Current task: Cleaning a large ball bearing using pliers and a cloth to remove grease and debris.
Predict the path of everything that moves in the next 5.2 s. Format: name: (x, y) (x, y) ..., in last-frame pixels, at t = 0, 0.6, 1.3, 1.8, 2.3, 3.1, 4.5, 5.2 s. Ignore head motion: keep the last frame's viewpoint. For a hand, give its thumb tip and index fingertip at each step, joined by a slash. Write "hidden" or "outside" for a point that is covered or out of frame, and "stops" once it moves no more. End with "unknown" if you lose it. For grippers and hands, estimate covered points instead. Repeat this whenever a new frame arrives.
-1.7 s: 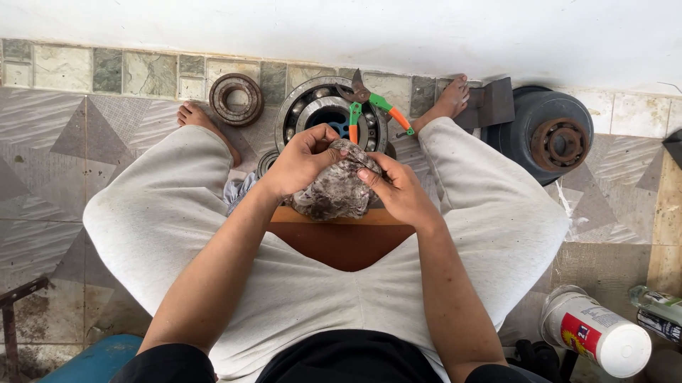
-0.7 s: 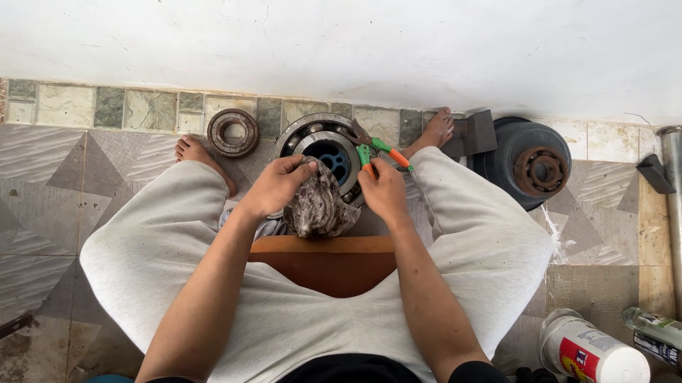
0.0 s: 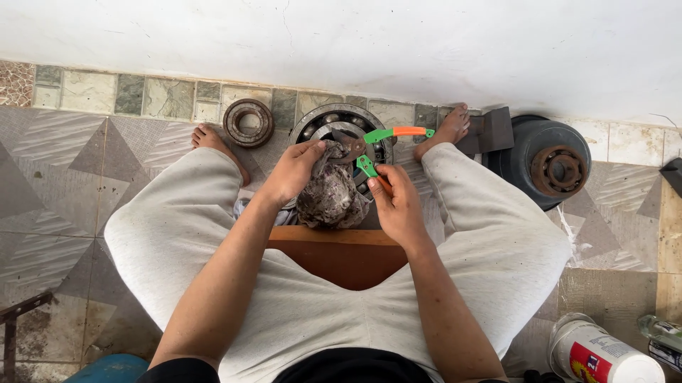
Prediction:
greasy gray-brown cloth: (330, 195) (338, 199) (357, 207) (360, 213) (355, 219) (352, 213) (349, 213) (355, 209)
green and orange pliers: (375, 149) (385, 169) (400, 187) (383, 190) (378, 190) (363, 174) (360, 182) (365, 173)
left hand: (324, 140)/(334, 143) (352, 168)/(346, 175) (366, 162)/(378, 154) (367, 230)/(356, 195) (305, 169)/(292, 158) (298, 173)/(280, 150) stops
right hand: (373, 177)/(375, 173) (364, 190)/(367, 182) (373, 177)/(385, 155) (337, 194)/(359, 171) (364, 201)/(373, 178) (365, 193)/(367, 187) (355, 194)/(371, 199) (360, 192)/(372, 182)

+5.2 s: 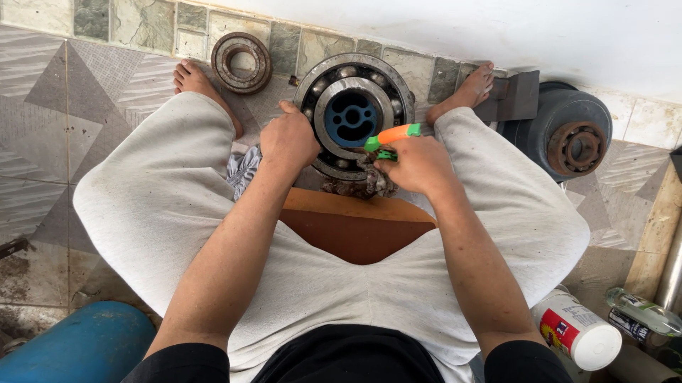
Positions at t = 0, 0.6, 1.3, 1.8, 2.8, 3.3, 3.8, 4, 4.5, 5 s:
greasy gray-brown cloth: (368, 183) (370, 189) (358, 188) (365, 181) (363, 184) (353, 185) (353, 189) (349, 187) (348, 185) (353, 183)
green and orange pliers: (385, 145) (375, 172) (376, 175) (388, 148) (376, 150) (376, 167) (374, 183) (370, 191) (376, 204) (391, 187)
right hand: (376, 165)/(389, 154) (389, 170)/(367, 155) (385, 172)/(368, 161) (371, 163)/(383, 158) (373, 163)/(370, 164) (368, 172)/(368, 180) (360, 177)/(369, 177) (366, 184)/(370, 179) (365, 197)/(367, 185) (377, 186)/(379, 184)

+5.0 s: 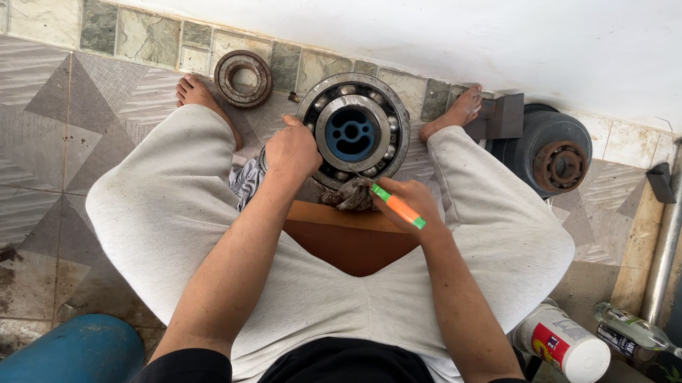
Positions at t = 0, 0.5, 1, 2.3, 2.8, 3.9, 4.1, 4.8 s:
green and orange pliers: (388, 199) (367, 181) (381, 169) (366, 188) (379, 166) (375, 181) stops
left hand: (307, 153)/(285, 122) (305, 152)/(285, 121) (306, 150)/(285, 120) (304, 149)/(286, 118) (304, 150)/(286, 120) (305, 151)/(286, 121) (305, 151)/(285, 121) (337, 200)/(332, 184)
right hand: (374, 198)/(376, 196) (368, 191)/(367, 186) (367, 182)/(380, 179) (359, 189)/(373, 178) (368, 168)/(375, 163) (364, 174)/(367, 172) (364, 175)/(369, 170) (362, 177)/(362, 176)

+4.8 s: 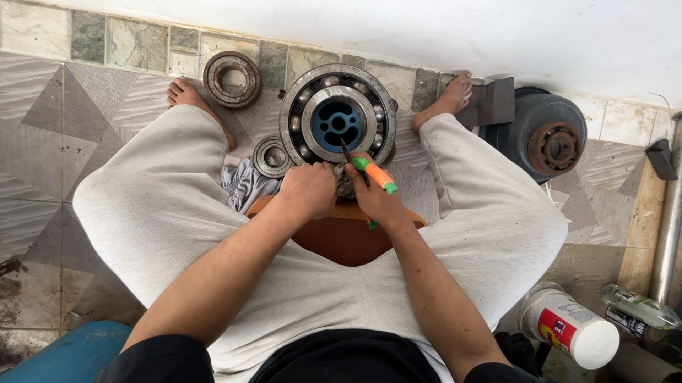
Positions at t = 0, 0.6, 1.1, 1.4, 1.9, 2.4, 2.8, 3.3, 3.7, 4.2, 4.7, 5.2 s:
greasy gray-brown cloth: (342, 181) (344, 182) (363, 183) (359, 182) (349, 181) (347, 180) (348, 180) (346, 175) (347, 175) (349, 174) (356, 178) (353, 180)
green and orange pliers: (368, 170) (375, 174) (394, 175) (392, 172) (363, 157) (363, 156) (365, 156) (370, 159) (366, 158) (368, 159) (376, 166) (368, 157)
left hand: (327, 191)/(322, 175) (328, 196)/(324, 170) (369, 222)/(364, 187) (368, 236)/(367, 206) (349, 232)/(351, 218) (347, 228)/(352, 216) (341, 220)/(347, 208) (335, 214)/(335, 201) (352, 217)/(351, 199) (354, 218)/(352, 200) (362, 222)/(368, 195) (363, 221)/(373, 192)
right hand: (349, 164)/(349, 165) (352, 167)/(354, 165) (379, 165)/(375, 167) (369, 169)/(369, 168) (345, 163)/(351, 151) (346, 168)/(356, 161) (347, 158)/(365, 163) (347, 164)/(364, 170) (346, 163)/(354, 157) (346, 161)/(351, 156) (356, 169)/(356, 159) (357, 169)/(354, 158)

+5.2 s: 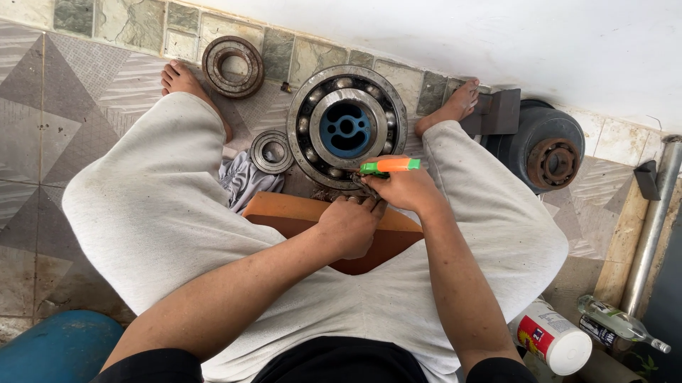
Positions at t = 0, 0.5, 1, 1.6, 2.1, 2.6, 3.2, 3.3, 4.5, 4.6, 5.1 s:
green and orange pliers: (382, 167) (375, 167) (380, 172) (370, 163) (385, 160) (382, 157) (377, 170) (376, 168) (374, 149) (371, 149) (383, 148)
left hand: (370, 233)/(382, 202) (368, 231)/(375, 208) (367, 234)/(371, 211) (361, 229)/(372, 203) (358, 230)/(369, 209) (358, 229)/(362, 213) (354, 231)/(352, 226) (355, 230)/(353, 227) (357, 229)/(361, 214) stops
right hand: (369, 179)/(365, 167) (368, 181)/(369, 168) (358, 185)/(367, 175) (356, 172)/(383, 179) (358, 172)/(362, 176) (362, 177)/(367, 175) (359, 173)/(370, 171) (360, 175)/(371, 174) (354, 169)/(368, 174) (352, 171)/(362, 174) (364, 165)/(378, 169)

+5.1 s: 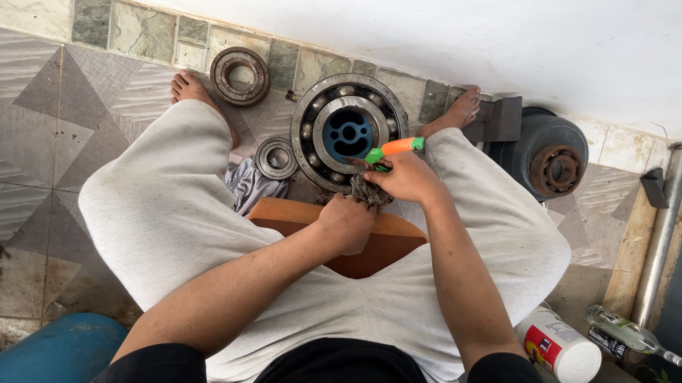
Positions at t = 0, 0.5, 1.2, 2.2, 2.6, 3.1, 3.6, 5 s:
green and orange pliers: (384, 153) (380, 172) (360, 175) (371, 167) (371, 175) (375, 184) (373, 179) (363, 188)
left hand: (362, 230)/(366, 216) (369, 232)/(366, 220) (361, 233)/(364, 223) (360, 232)/(374, 210) (359, 232)/(370, 214) (359, 235)/(360, 229) (359, 234)/(364, 223) (358, 234)/(359, 227)
right hand: (365, 169)/(379, 174) (372, 184)/(381, 171) (357, 189)/(369, 178) (361, 178)/(355, 163) (365, 179)/(355, 168) (365, 190)/(365, 166) (368, 188)/(362, 167) (376, 194)/(347, 175)

